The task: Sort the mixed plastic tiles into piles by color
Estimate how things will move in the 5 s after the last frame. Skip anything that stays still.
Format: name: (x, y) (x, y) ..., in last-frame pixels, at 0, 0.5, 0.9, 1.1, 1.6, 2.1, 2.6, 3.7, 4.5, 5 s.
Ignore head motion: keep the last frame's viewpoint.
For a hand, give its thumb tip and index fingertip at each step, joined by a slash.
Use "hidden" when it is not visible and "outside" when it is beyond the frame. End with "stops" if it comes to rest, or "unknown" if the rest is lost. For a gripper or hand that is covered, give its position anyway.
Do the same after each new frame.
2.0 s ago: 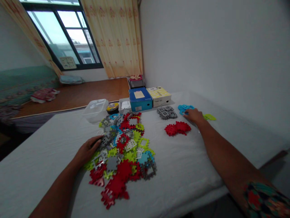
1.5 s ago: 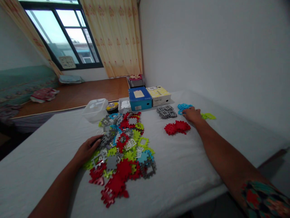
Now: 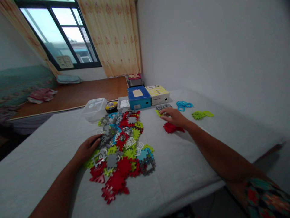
lime green frame tile: (160, 113) (207, 111) (204, 113) hidden hidden hidden hidden hidden hidden hidden
dark gray frame tile: (148, 166) (148, 166) (148, 166) (148, 166) (148, 153) (143, 139) (142, 143) stops
red frame tile: hidden hidden hidden hidden hidden hidden hidden (138, 135) (136, 138) (148, 127)
right hand: (162, 118)/(161, 116) (205, 111)/(208, 111) (211, 111)/(210, 112) (198, 111)/(196, 108) (150, 165)/(139, 151) (147, 141)/(143, 135) (120, 170)/(114, 172) (143, 138)/(140, 132) (140, 145)/(139, 143) (150, 134)/(146, 123)

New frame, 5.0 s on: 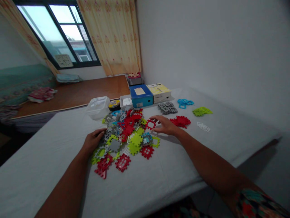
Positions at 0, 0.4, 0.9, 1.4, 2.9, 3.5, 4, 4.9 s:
dark gray frame tile: (147, 139) (147, 139) (147, 139) (147, 139) (144, 139) (152, 129) (170, 107) (166, 108)
red frame tile: (151, 124) (164, 114) (179, 119) (181, 132) (177, 131) stops
right hand: (153, 131)/(149, 120) (167, 119)/(163, 113) (180, 125)/(174, 119) (184, 131)/(181, 129) (144, 149)/(138, 134) (152, 134)/(151, 133) (174, 109)/(171, 106) (141, 146)/(133, 137)

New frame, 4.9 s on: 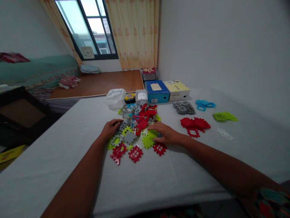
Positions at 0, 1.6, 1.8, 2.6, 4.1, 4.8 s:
solid lime green tile: (153, 134) hidden hidden (223, 116) (223, 116) hidden
blue tile with gray center: (160, 134) (160, 134) (160, 134) (159, 134) (167, 123) (201, 106)

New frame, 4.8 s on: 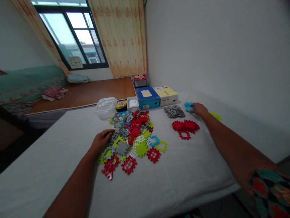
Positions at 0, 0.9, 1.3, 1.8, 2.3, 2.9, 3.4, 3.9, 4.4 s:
blue frame tile: (154, 141) (154, 137) (155, 138) (161, 127) (190, 106) (190, 105) (190, 105) (190, 105) hidden
gray frame tile: hidden hidden hidden hidden hidden hidden (149, 126) (148, 125) (159, 114)
right hand: (190, 111)/(191, 106) (156, 143)/(148, 134) (157, 143)/(151, 134) (163, 131)/(159, 125) (192, 111)/(193, 107) (191, 111)/(191, 107) (159, 127)/(155, 123) (148, 128)/(144, 126) (163, 113)/(164, 110)

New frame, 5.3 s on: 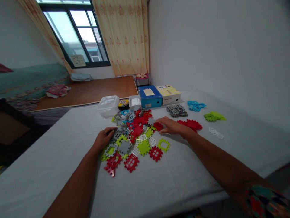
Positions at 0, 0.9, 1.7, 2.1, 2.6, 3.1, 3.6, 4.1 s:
solid red tile: (158, 126) (187, 135) stops
gray plastic tile: (151, 121) (151, 121) (153, 124) (156, 126) (172, 108) (172, 107) (175, 110) hidden
red frame tile: hidden hidden hidden hidden (157, 120) (157, 120) (157, 121) (188, 120)
right hand: (161, 130)/(156, 123) (189, 142)/(183, 134) (153, 130)/(149, 122) (155, 132)/(152, 125) (173, 110)/(171, 102) (172, 109)/(168, 105) (156, 122)/(155, 119) (187, 126)/(183, 118)

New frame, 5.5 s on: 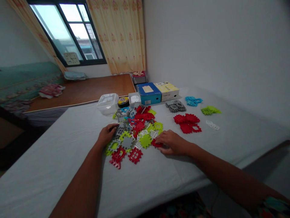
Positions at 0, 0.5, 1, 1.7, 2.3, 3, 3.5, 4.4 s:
red window tile: (157, 143) (178, 122) (195, 128) stops
white lattice piece: (154, 134) (154, 134) (154, 134) (153, 133) (186, 117) (213, 125) stops
white lattice piece: hidden hidden hidden hidden (144, 132) (144, 132) (143, 133) (153, 126)
right hand: (160, 150)/(156, 146) (181, 125)/(179, 124) (189, 131)/(189, 131) (155, 136)/(154, 132) (189, 120)/(187, 120) (182, 122)/(180, 120) (151, 135)/(143, 132) (157, 130)/(158, 129)

